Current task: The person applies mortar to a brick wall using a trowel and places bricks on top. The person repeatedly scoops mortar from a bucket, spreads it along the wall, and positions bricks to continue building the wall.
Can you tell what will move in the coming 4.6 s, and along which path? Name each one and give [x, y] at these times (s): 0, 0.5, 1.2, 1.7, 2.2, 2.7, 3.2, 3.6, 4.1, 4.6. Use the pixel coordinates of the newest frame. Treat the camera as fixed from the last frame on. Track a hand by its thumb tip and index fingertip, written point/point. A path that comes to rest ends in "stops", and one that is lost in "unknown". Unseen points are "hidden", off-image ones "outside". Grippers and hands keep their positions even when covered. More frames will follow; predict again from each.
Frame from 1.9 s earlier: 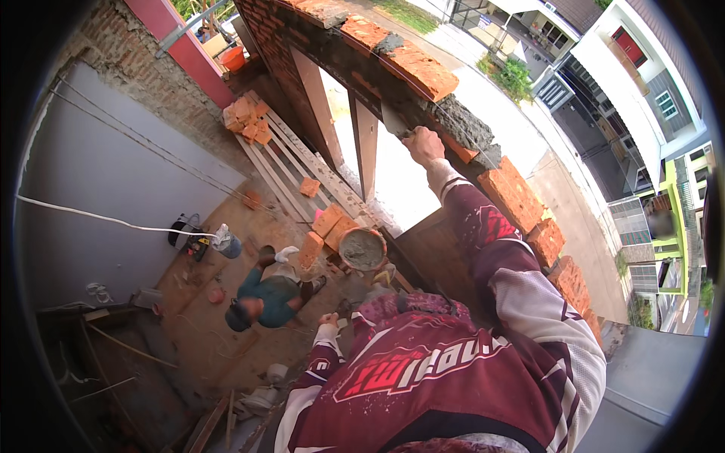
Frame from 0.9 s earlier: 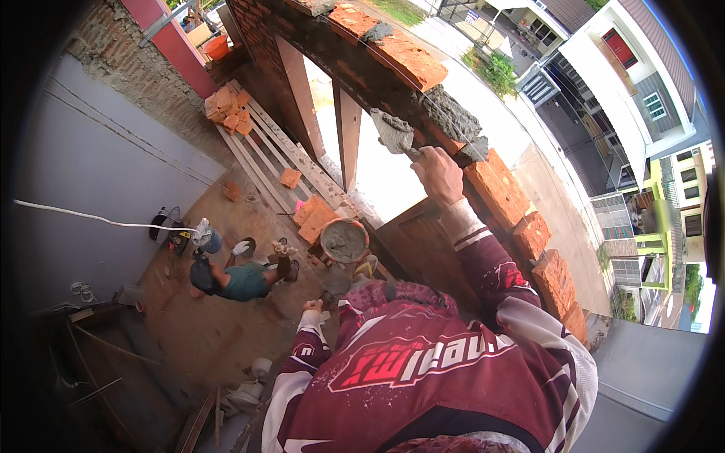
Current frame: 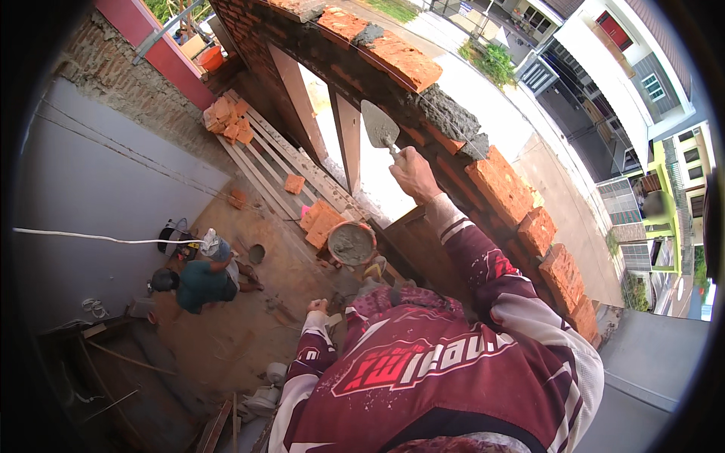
metal trowel with wooden handle: [384, 133] [400, 136] [440, 155] [406, 205] [356, 241] [361, 251] [358, 260] [362, 253] [366, 236] [448, 172]
left hand: [326, 299]/[321, 300] [329, 308]/[325, 311] [334, 304]/[329, 306] [387, 325]/[367, 322] [403, 326]/[375, 320] [401, 318]/[374, 313] [403, 322]/[375, 317] [402, 320]/[375, 314] [373, 311]/[354, 306] [329, 324]/[313, 320]
right hand: [396, 164]/[402, 157] [395, 157]/[401, 149] [431, 177]/[442, 163] [409, 228]/[414, 218] [363, 249]/[365, 249] [366, 257]/[372, 257] [364, 259]/[369, 258] [375, 255]/[379, 253] [388, 248]/[391, 242] [460, 193]/[463, 196]

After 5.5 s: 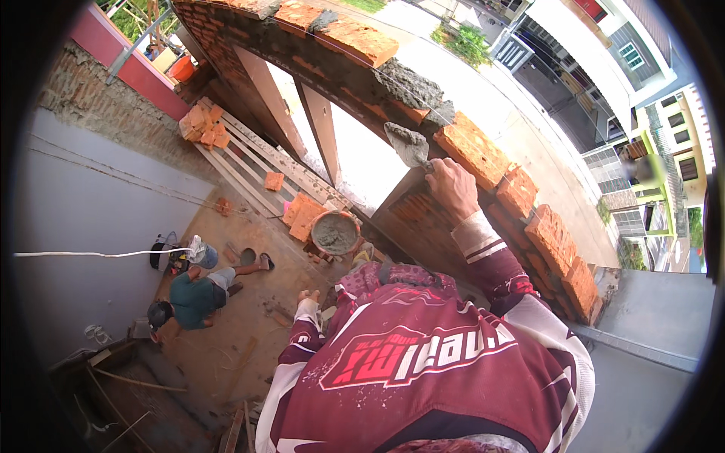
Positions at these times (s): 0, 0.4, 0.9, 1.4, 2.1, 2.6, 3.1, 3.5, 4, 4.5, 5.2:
metal trowel with wooden handle: [412, 151] [363, 178] [392, 161] [396, 138] [389, 171] [393, 136] [371, 115] [413, 135] [429, 169] [368, 234] [354, 236]
left hand: [320, 291]/[309, 292] [316, 287]/[308, 288] [316, 296]/[307, 297] [315, 297]/[307, 299] [311, 280]/[303, 281] [309, 295]/[302, 298] [310, 283]/[303, 286] [306, 278]/[299, 279] [317, 275]/[310, 276] [392, 315]/[367, 307] [397, 301]/[374, 297]
right hand: [427, 177]/[435, 169] [392, 187]/[392, 179] [405, 178]/[412, 172] [409, 157]/[416, 151] [417, 192]/[419, 179] [415, 159]/[417, 154] [382, 139]/[391, 132] [426, 163]/[437, 152] [445, 194]/[442, 199] [378, 245]/[380, 240] [358, 243]/[362, 245]

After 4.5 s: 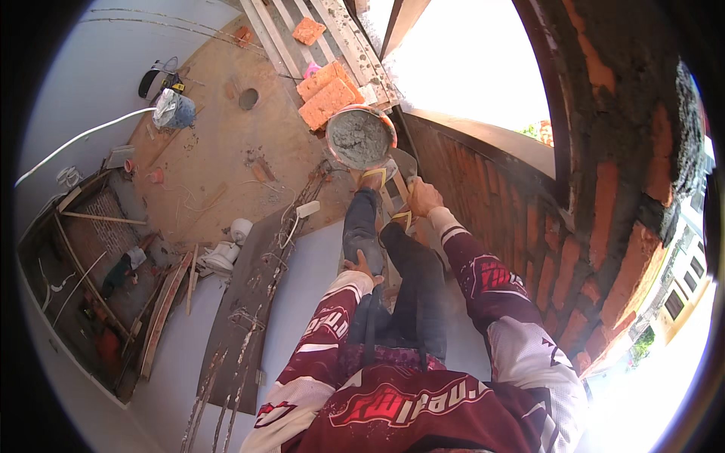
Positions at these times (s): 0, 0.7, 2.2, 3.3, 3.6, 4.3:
metal trowel with wooden handle: [406, 169] [383, 152] [384, 147] [371, 156] [392, 179] hidden
left hand: [382, 282]/[357, 253] [396, 269]/[371, 245] [393, 269]/[369, 248] [387, 259]/[363, 238] [358, 237]/[343, 224] [311, 192]/[305, 188]
right hand: [412, 193]/[417, 185] [385, 164]/[389, 168] [392, 155]/[395, 152] [390, 177]/[392, 175] [424, 221]/[421, 212] [691, 320]/[671, 306]

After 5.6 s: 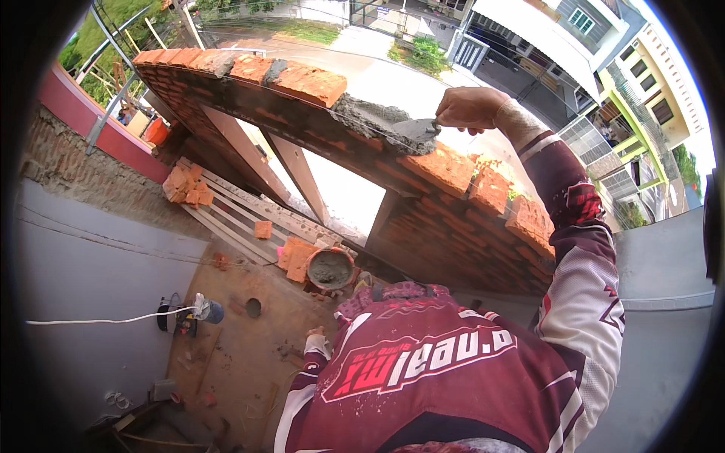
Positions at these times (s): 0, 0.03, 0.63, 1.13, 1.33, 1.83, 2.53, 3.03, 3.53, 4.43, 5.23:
metal trowel with wooden handle: [418, 129] [423, 131] [387, 101] [466, 121] [410, 177] [404, 184] [365, 249] [340, 260] [342, 268] [337, 272] [398, 199]
left hand: [323, 324]/[322, 328] [324, 326]/[323, 330] [324, 305]/[322, 309] [321, 314]/[317, 319] [317, 297]/[312, 300] [313, 327]/[311, 333] [398, 334]/[373, 333] [407, 327]/[379, 327] [406, 326]/[378, 326] [405, 324]/[378, 324] [340, 324]/[335, 329]
right hand: [445, 116]/[457, 126] [451, 120]/[463, 130] [403, 119]/[406, 118] [496, 166]/[500, 158] [417, 213]/[422, 196] [395, 208]/[405, 197] [380, 263]/[383, 258] [349, 269]/[353, 269] [356, 269]/[351, 264] [349, 270]/[353, 268] [445, 205]/[441, 209]

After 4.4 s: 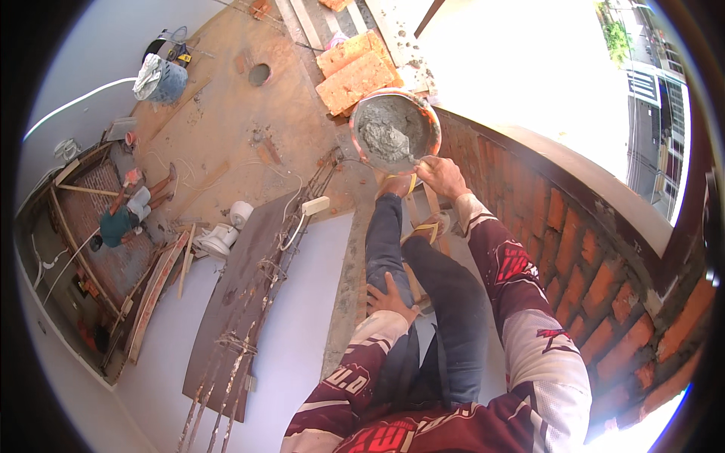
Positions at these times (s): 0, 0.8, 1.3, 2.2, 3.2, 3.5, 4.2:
metal trowel with wooden handle: [395, 151] hidden hidden [415, 117] [418, 149] [470, 180] [428, 246]
orange mortar bucket: [394, 131] [394, 131] [394, 131] [394, 131] [395, 132] [419, 127] [398, 301]
left hand: [416, 308]/[383, 273] [337, 238]/[323, 234] [356, 187]/[344, 180] [400, 269]/[374, 251] [372, 139]/[362, 148] [400, 138]/[395, 144] [335, 277]/[333, 284]

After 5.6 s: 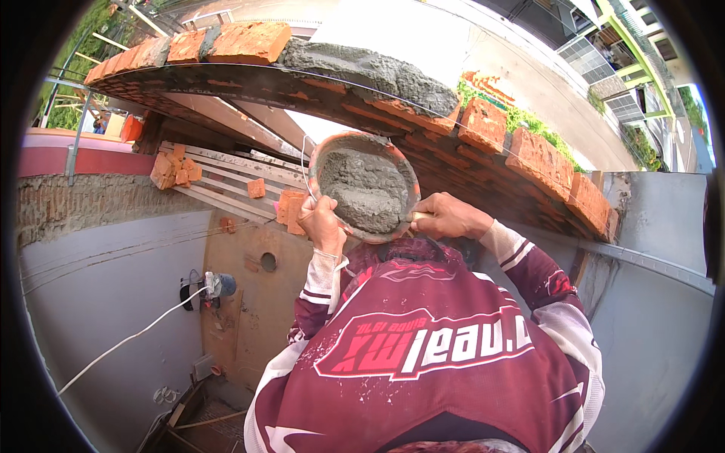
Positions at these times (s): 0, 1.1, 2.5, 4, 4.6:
metal trowel with wooden handle: [383, 213] [440, 161] [456, 195] [433, 201] [436, 235]
orange mortar bucket: [362, 187] [376, 197] [419, 199] [424, 202] [430, 202]
left hand: [329, 205]/[325, 184] [341, 204]/[336, 186] [365, 203]/[368, 194] [381, 201]/[380, 206] [381, 200]/[382, 204]
right hand: [415, 223]/[415, 224] [480, 197]/[480, 187] [494, 214]/[488, 222] [447, 215]/[452, 215] [453, 242]/[460, 253]

